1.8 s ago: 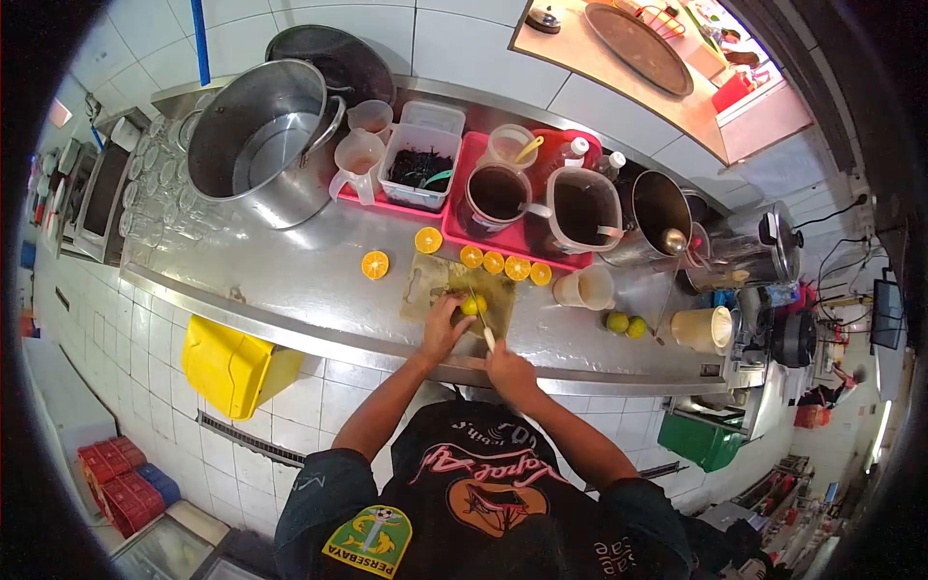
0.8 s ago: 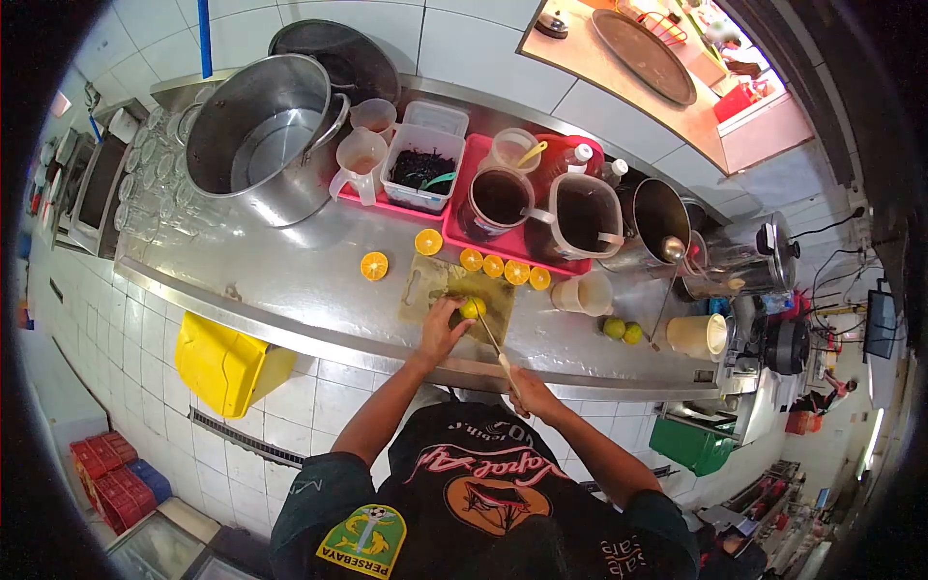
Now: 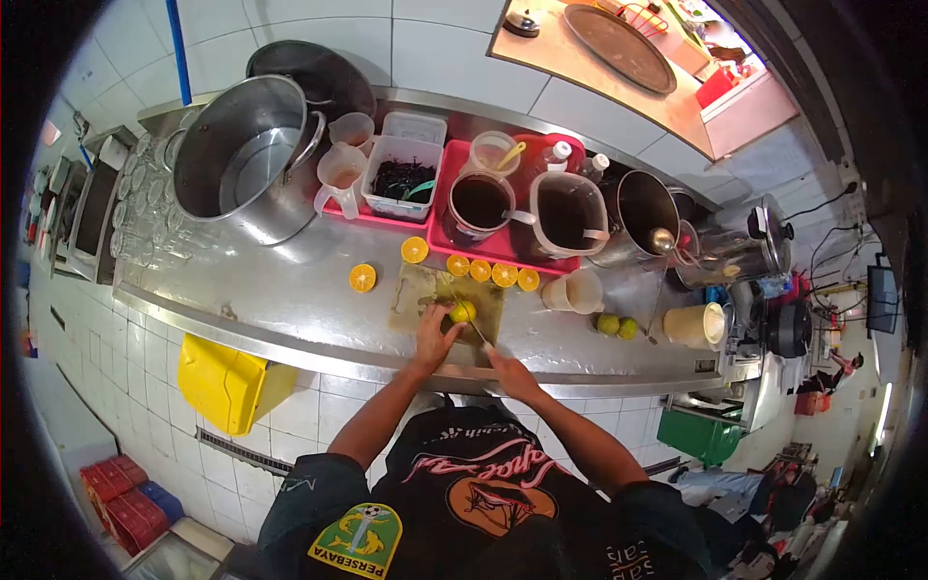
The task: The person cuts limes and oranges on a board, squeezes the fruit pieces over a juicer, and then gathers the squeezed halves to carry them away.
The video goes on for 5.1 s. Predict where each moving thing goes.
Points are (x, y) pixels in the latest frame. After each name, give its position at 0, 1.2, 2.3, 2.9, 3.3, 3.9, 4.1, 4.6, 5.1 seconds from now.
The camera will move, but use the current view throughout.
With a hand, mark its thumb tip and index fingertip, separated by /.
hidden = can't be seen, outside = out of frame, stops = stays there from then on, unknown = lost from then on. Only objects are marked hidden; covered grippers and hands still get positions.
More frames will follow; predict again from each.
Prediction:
knife with cream handle: (480, 335) (496, 374) (481, 350) (470, 329) (521, 329) (607, 356) (626, 329) (636, 330) (535, 327)
green-skinned orange, cut to a half: (461, 312) (454, 309) (450, 308) (449, 310) (448, 313) (372, 247) stops
orange half: hidden (470, 306) (470, 306) (467, 307) (523, 298) (539, 344) stops
green-skinned orange, cut to a half: (626, 328) (626, 328) (626, 328) (626, 328) (626, 328) (626, 328) (626, 328) (613, 328) (468, 315)
left hand: (463, 327)/(453, 310) (456, 323)/(450, 300) (457, 319)/(443, 308) (456, 322)/(442, 307) (455, 322)/(443, 302) (375, 261)/(360, 239) (374, 264)/(357, 237) (436, 314)/(424, 290) (475, 317)/(473, 303)
right hand: (488, 352)/(488, 361) (512, 404)/(514, 410) (498, 376)/(496, 391) (480, 343)/(481, 360) (532, 357)/(532, 376) (589, 378)/(597, 376) (606, 338)/(621, 339) (601, 336)/(623, 328) (525, 359)/(537, 342)

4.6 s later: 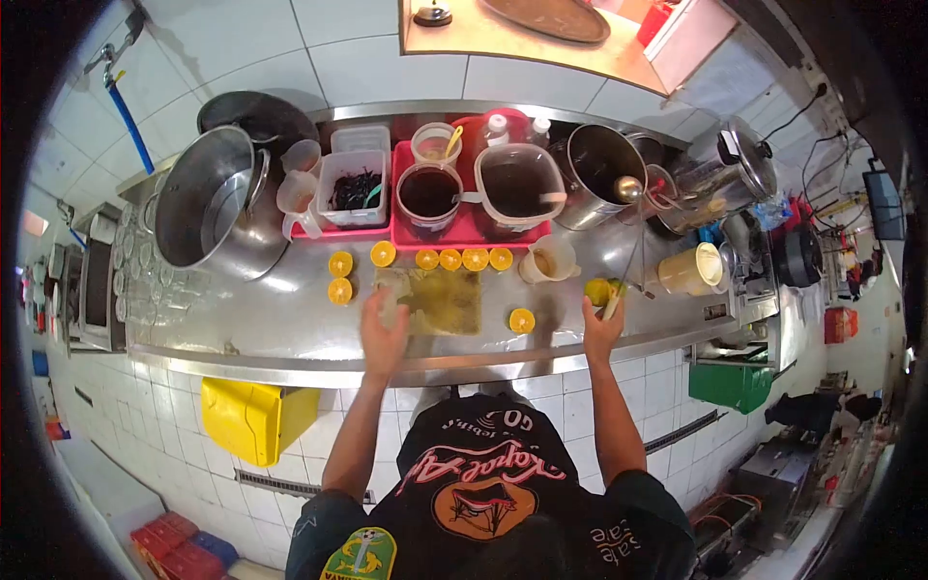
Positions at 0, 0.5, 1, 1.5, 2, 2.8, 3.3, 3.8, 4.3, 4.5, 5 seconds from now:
knife with cream handle: (621, 287) (508, 303) (464, 311) (439, 298) (435, 296) (444, 307) (439, 303) (441, 304) (447, 312) (458, 327) (478, 348)
green-skinned orange, cut to a half: (597, 290) (442, 305) stops
left hand: (406, 310)/(390, 289) (448, 306)/(446, 293) (449, 316)/(431, 291) (440, 320)/(427, 294) stops
right hand: (584, 300)/(606, 287) (502, 337)/(513, 319) (478, 341)/(484, 333) (448, 323)/(455, 315) (441, 322)/(451, 317) (456, 338)/(466, 331) (455, 334)/(464, 327) (457, 336)/(466, 329) (465, 345)/(473, 336) (471, 352)/(480, 344) (499, 378)/(504, 364)

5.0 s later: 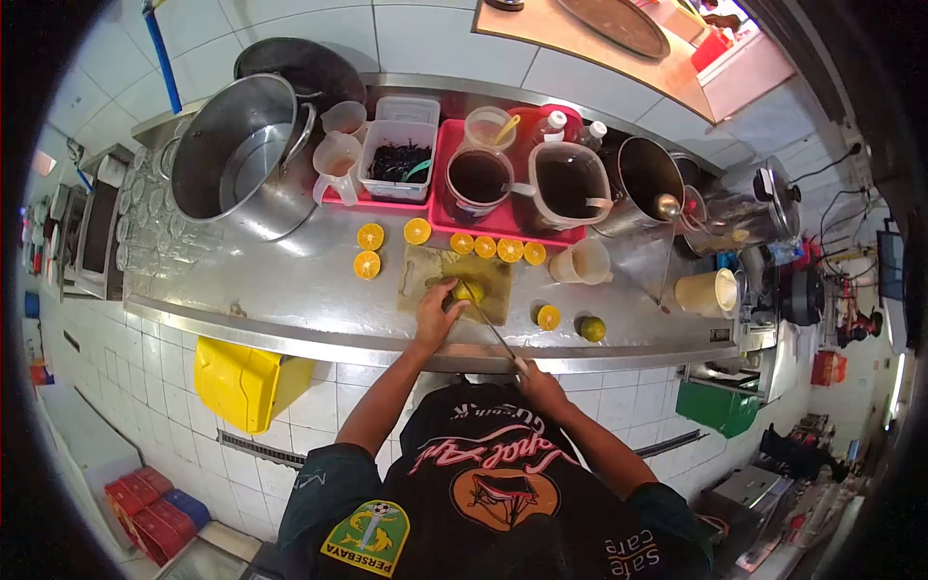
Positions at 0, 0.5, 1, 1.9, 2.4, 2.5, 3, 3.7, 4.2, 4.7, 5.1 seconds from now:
knife with cream handle: (500, 339) (503, 339) (484, 303) (475, 313) (523, 307) (538, 304) (578, 311) (499, 268) (455, 262) stops
green-skinned orange, cut to a half: (467, 291) (469, 288) (459, 287) (458, 288) (383, 293) (370, 292) (358, 299) stops
green-skinned orange half: hidden hidden hidden (479, 293) (532, 287) (547, 284) stops
green-skinned orange, cut to a half: (592, 328) (592, 328) (592, 328) (592, 328) (592, 328) (592, 328) (591, 328) (482, 308) (458, 285) stops
left hand: (467, 305)/(454, 282) (471, 302)/(458, 278) (472, 294)/(454, 289) (467, 294)/(453, 288) (397, 306)/(376, 288) (383, 305)/(358, 286) (407, 306)/(382, 285) (493, 334)/(487, 290) (464, 301)/(452, 267) (464, 303)/(450, 274) unknown
right hand: (517, 371)/(523, 358) (521, 379)/(529, 367) (494, 333)/(502, 326) (472, 333)/(477, 331) (527, 329)/(536, 325) (538, 327)/(549, 323) (576, 341)/(598, 320) (498, 321)/(494, 313) (470, 286)/(472, 295) stops

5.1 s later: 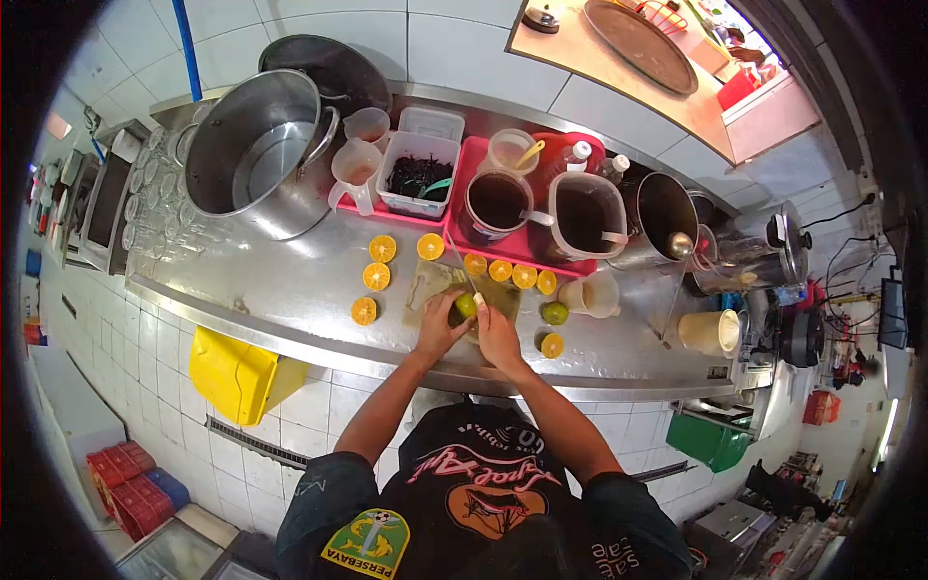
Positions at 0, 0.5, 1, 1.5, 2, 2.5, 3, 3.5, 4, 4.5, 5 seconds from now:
knife with cream handle: (470, 283) (480, 315) (473, 305) (458, 290) (494, 355) (505, 365) (485, 346) (525, 339) (715, 323) (752, 285) (752, 285)
green-skinned orange, cut to a half: (467, 304) (467, 303) (466, 302) (464, 306) (460, 302) (458, 301) (455, 308) (419, 304) (418, 318) (478, 316) (505, 332)
orange half: hidden hidden hidden (475, 294) (475, 294) (475, 294) (486, 311) (533, 308) stops
right hand: (482, 305)/(480, 315) (491, 342)/(492, 345) (482, 324)/(486, 334) (478, 323)/(485, 330) (517, 381)/(523, 383) (520, 384)/(521, 389) (493, 359)/(495, 365) (531, 353)/(529, 364) (668, 342)/(654, 335) (730, 285)/(717, 278) (714, 315)/(743, 327)

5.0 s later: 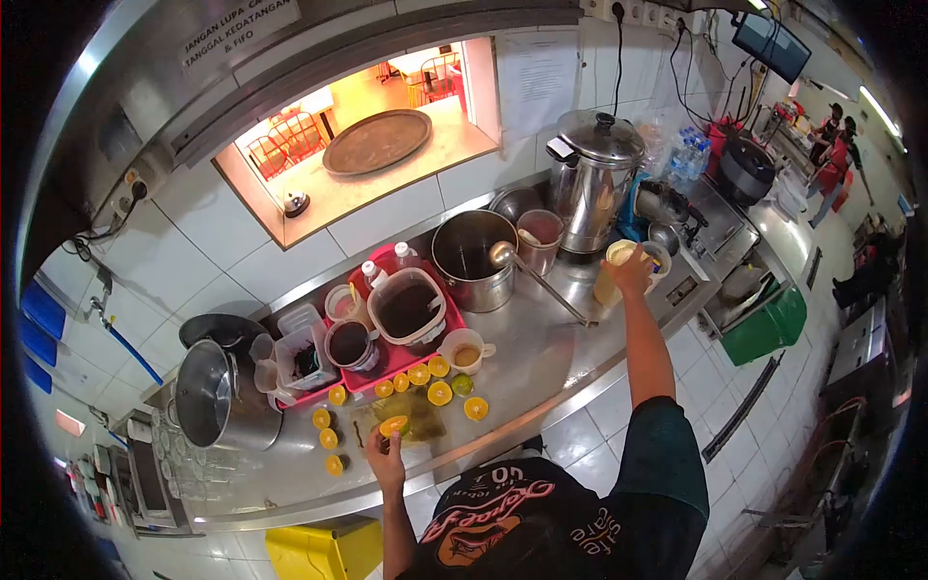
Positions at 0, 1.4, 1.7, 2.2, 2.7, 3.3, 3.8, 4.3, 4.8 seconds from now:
green-skinned orange, cut to a half: (393, 426) (392, 435) (396, 433) (393, 436) (407, 420) (437, 402) (515, 371) (511, 342) (511, 336)
cream plastic citrus juicer: (618, 270) (519, 351) (517, 351) (515, 350) (511, 351) (516, 353) (514, 347) (521, 350) (520, 357)
left hand: (394, 433)/(387, 426) (398, 443)/(390, 433) (401, 441)/(393, 432) (400, 444)/(391, 434) (414, 429)/(403, 418) (446, 414)/(432, 396) (511, 391)/(507, 350) (539, 373)/(499, 317) (538, 371)/(497, 317)
right hand: (602, 264)/(642, 242) (537, 374)/(513, 334) (515, 359)/(530, 336) (522, 355)/(510, 342) (522, 359)/(506, 356) (523, 363)/(506, 353) (541, 350)/(513, 357) (525, 360)/(518, 329) (516, 345)/(529, 332)

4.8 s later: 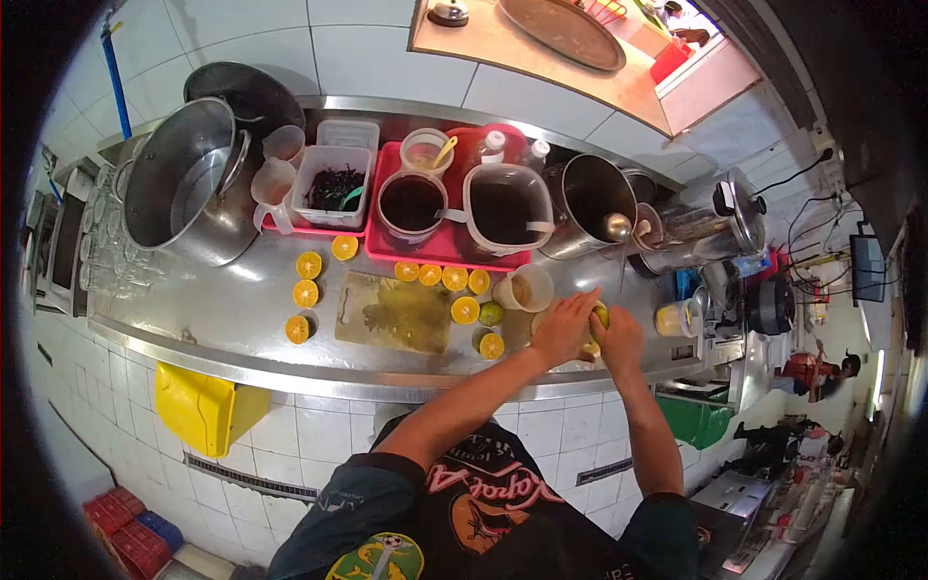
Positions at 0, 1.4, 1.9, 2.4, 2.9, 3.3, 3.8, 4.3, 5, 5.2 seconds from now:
orange half: (492, 345) (492, 345) (492, 345) (492, 345) (492, 345) (492, 345) (493, 347) (575, 360) (594, 308) (594, 301)
green-skinned orange, cut to a half: (599, 315) hidden hidden hidden (629, 353) stops
cream plastic citrus juicer: (583, 333) (594, 330) (584, 326) (581, 329) (584, 318) (577, 314) (578, 312) (605, 326) (588, 320) (588, 319)
left hand: (589, 357)/(598, 289) (590, 357)/(598, 295) (590, 357)/(601, 295) (589, 353)/(597, 294) (583, 354)/(592, 308) (493, 371)/(492, 340) (493, 361)/(493, 330) (572, 379)/(589, 342) (591, 348)/(592, 278) (592, 349)/(592, 279)
right hand: (589, 322)/(606, 318) (600, 314)/(601, 319) (600, 314)/(604, 332) (596, 314)/(603, 328) (637, 340)/(624, 359) (622, 345)/(638, 341) (567, 336)/(609, 296) (588, 354)/(570, 336) (589, 325)/(602, 315) (587, 310)/(601, 307)

